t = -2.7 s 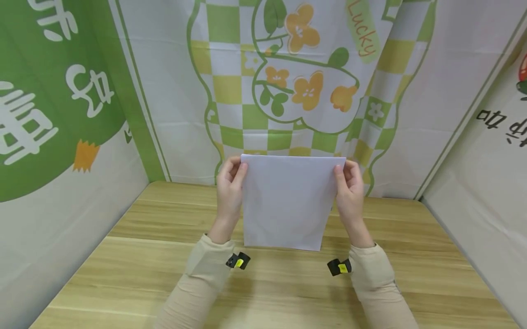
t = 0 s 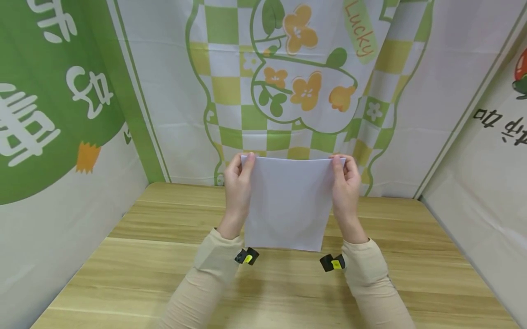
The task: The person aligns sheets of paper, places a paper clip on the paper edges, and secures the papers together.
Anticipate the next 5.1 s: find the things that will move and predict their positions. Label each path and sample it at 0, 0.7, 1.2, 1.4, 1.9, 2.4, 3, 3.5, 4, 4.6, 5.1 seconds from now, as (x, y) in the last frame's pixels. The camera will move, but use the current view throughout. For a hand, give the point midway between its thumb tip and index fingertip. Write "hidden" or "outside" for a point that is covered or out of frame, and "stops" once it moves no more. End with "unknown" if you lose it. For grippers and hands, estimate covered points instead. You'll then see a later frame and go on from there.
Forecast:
left hand: (249, 157) (252, 159) (254, 155) (253, 154) (249, 156) (249, 159) (249, 157) (249, 159) (246, 162) (242, 167) (241, 168)
right hand: (326, 158) (325, 158) (325, 155) (326, 154) (328, 157) (327, 160) (327, 158) (326, 160) (329, 163) (330, 168) (330, 172)

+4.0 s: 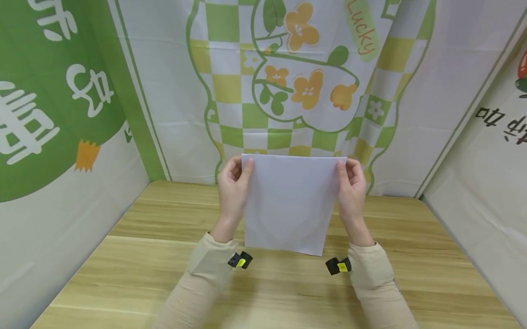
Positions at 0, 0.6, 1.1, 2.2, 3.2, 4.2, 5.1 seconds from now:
right hand: (330, 162) (331, 167) (331, 171) (330, 179) (329, 187) (323, 195) (323, 199)

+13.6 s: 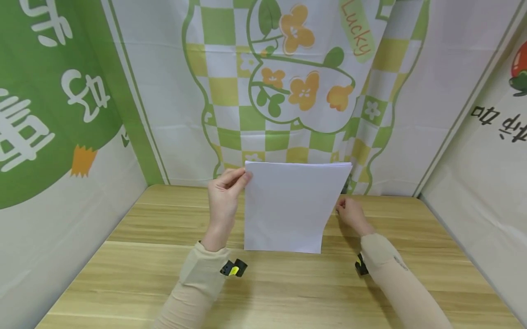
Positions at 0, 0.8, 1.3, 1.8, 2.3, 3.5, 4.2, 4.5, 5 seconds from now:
small paper clip: (337, 211) (338, 210) (337, 212) (338, 213) (341, 207) (346, 201) (346, 199) (344, 197) (339, 195)
right hand: (329, 205) (330, 203) (329, 205) (330, 205) (333, 200) (340, 192) (340, 190) (339, 188) (333, 187)

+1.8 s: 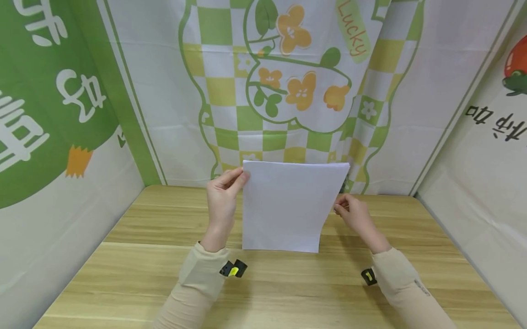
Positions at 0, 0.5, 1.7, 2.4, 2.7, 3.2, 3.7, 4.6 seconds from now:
small paper clip: (335, 212) (338, 206) (343, 200) (343, 198) (342, 196) (337, 195) (333, 193) (321, 187)
right hand: (327, 205) (331, 199) (337, 191) (337, 189) (336, 188) (330, 186) (327, 184) (316, 180)

